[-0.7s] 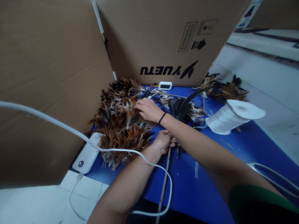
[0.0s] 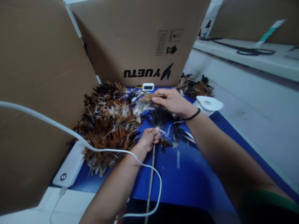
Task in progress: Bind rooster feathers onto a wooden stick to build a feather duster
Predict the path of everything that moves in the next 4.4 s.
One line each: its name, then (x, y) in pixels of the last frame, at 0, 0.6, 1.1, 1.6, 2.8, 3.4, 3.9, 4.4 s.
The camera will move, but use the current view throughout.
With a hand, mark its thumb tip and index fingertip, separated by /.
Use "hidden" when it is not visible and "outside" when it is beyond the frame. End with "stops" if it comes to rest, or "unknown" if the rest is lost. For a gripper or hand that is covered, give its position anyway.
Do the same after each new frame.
brown and grey feather tuft: (144, 103) (181, 148) (182, 139) (165, 125) (162, 128) (162, 128) (164, 122) (163, 120)
right hand: (151, 100)/(151, 102) (184, 143)/(177, 143) (185, 139)/(181, 138) (170, 122)/(164, 123) (164, 127)/(160, 128) (164, 125)/(160, 127) (169, 110)/(167, 110) (171, 133)/(167, 125)

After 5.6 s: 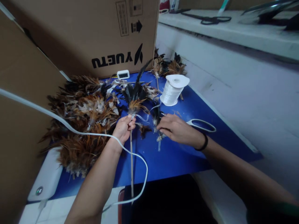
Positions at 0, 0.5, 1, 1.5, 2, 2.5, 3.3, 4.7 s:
feather duster on wooden stick: (132, 117) (133, 118) (135, 119) (137, 119) (138, 120) (138, 120) (134, 118) (135, 119)
small brown feather tuft: (161, 135) (159, 126) (140, 116) (142, 116) (142, 116) (143, 117) (138, 108) hidden
grey-brown downy feather tuft: hidden hidden hidden hidden hidden hidden (157, 118) (136, 107)
left hand: (134, 114)/(132, 118) (135, 115)/(134, 119) (138, 116)/(136, 121) (140, 117)/(139, 121) (141, 118)/(139, 120) (141, 118)/(142, 121) (135, 117)/(135, 118) (139, 116)/(137, 121)
right hand: (161, 130)/(157, 131) (162, 125)/(159, 126) (146, 116)/(142, 117) (146, 115)/(142, 118) (145, 116)/(143, 118) (145, 117)/(144, 118) (154, 113)/(152, 113) (142, 103)/(137, 105)

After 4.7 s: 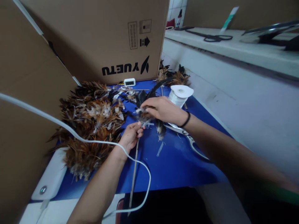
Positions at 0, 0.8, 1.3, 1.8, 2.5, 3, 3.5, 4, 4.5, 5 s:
grey-brown downy feather tuft: (143, 113) (144, 120) (144, 122) (148, 117) hidden hidden hidden hidden hidden hidden
tan and white feather tuft: hidden hidden hidden hidden hidden (101, 118) (93, 118) (138, 115) (143, 116) hidden
right hand: (149, 110)/(143, 112) (143, 116)/(141, 121) (144, 118)/(141, 123) unknown

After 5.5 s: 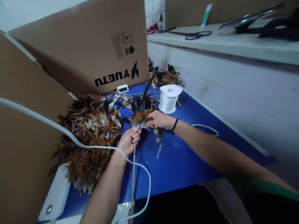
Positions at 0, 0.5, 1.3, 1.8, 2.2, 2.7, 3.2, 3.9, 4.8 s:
feather duster on wooden stick: (136, 129) (137, 130) (138, 130) (139, 130) (133, 128) (128, 127) (126, 126) (124, 124) (133, 129)
white binding string: (146, 126) (146, 127) (147, 128) (147, 127) (142, 123) (140, 126) (142, 131) (138, 130) (141, 133)
left hand: (136, 129)/(137, 130) (137, 129)/(138, 131) (138, 130)/(138, 130) (138, 130)/(139, 130) (132, 127)/(132, 127) (127, 126)/(127, 126) (126, 125)/(126, 127) (127, 119)/(126, 128) (134, 129)/(135, 137)
right hand: (146, 125)/(147, 125) (147, 125)/(147, 125) (146, 125)/(144, 123) (143, 123)/(140, 119) (143, 118)/(141, 118) (146, 127)/(144, 129) (150, 137)/(152, 140) (145, 140)/(143, 138) (145, 136)/(149, 138)

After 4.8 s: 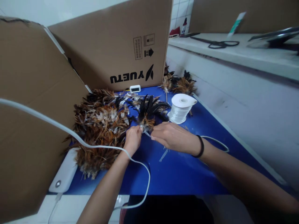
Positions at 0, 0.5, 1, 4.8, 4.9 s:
white binding string: (148, 134) (154, 145) stops
brown feather tuft with white base: hidden hidden hidden (82, 136) (76, 132)
right hand: (152, 137)/(156, 139) (123, 120)/(123, 122) (111, 116)/(113, 119) (86, 135)/(87, 138) (85, 126)/(84, 128)

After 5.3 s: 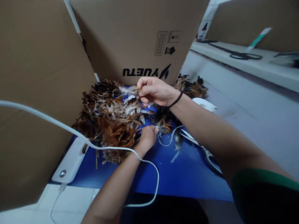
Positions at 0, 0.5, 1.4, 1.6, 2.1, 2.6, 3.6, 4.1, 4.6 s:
feather duster on wooden stick: (156, 129) (155, 130) (156, 130) (156, 129) (154, 125) (149, 124) (141, 128) (146, 132) (144, 114)
white binding string: (166, 144) (166, 144) (166, 144) (166, 144) (159, 136) (161, 127) (142, 118) (140, 123) hidden
brown feather tuft with white base: (130, 91) (159, 124) (159, 125) (160, 125) hidden hidden hidden hidden hidden
left hand: (157, 129)/(157, 135) (157, 130)/(157, 134) (159, 130)/(158, 136) (158, 129)/(156, 136) (158, 125)/(153, 130) (153, 123)/(148, 128) (141, 127)/(139, 133) (147, 133)/(136, 139) (148, 115)/(141, 121)
right hand: (137, 95)/(133, 93) (164, 119)/(159, 121) (161, 122)/(157, 124) (164, 120)/(158, 118) (167, 144)/(161, 142) (176, 127)/(172, 130) (146, 111)/(146, 110) (148, 116)/(147, 119) (150, 122)/(148, 129)

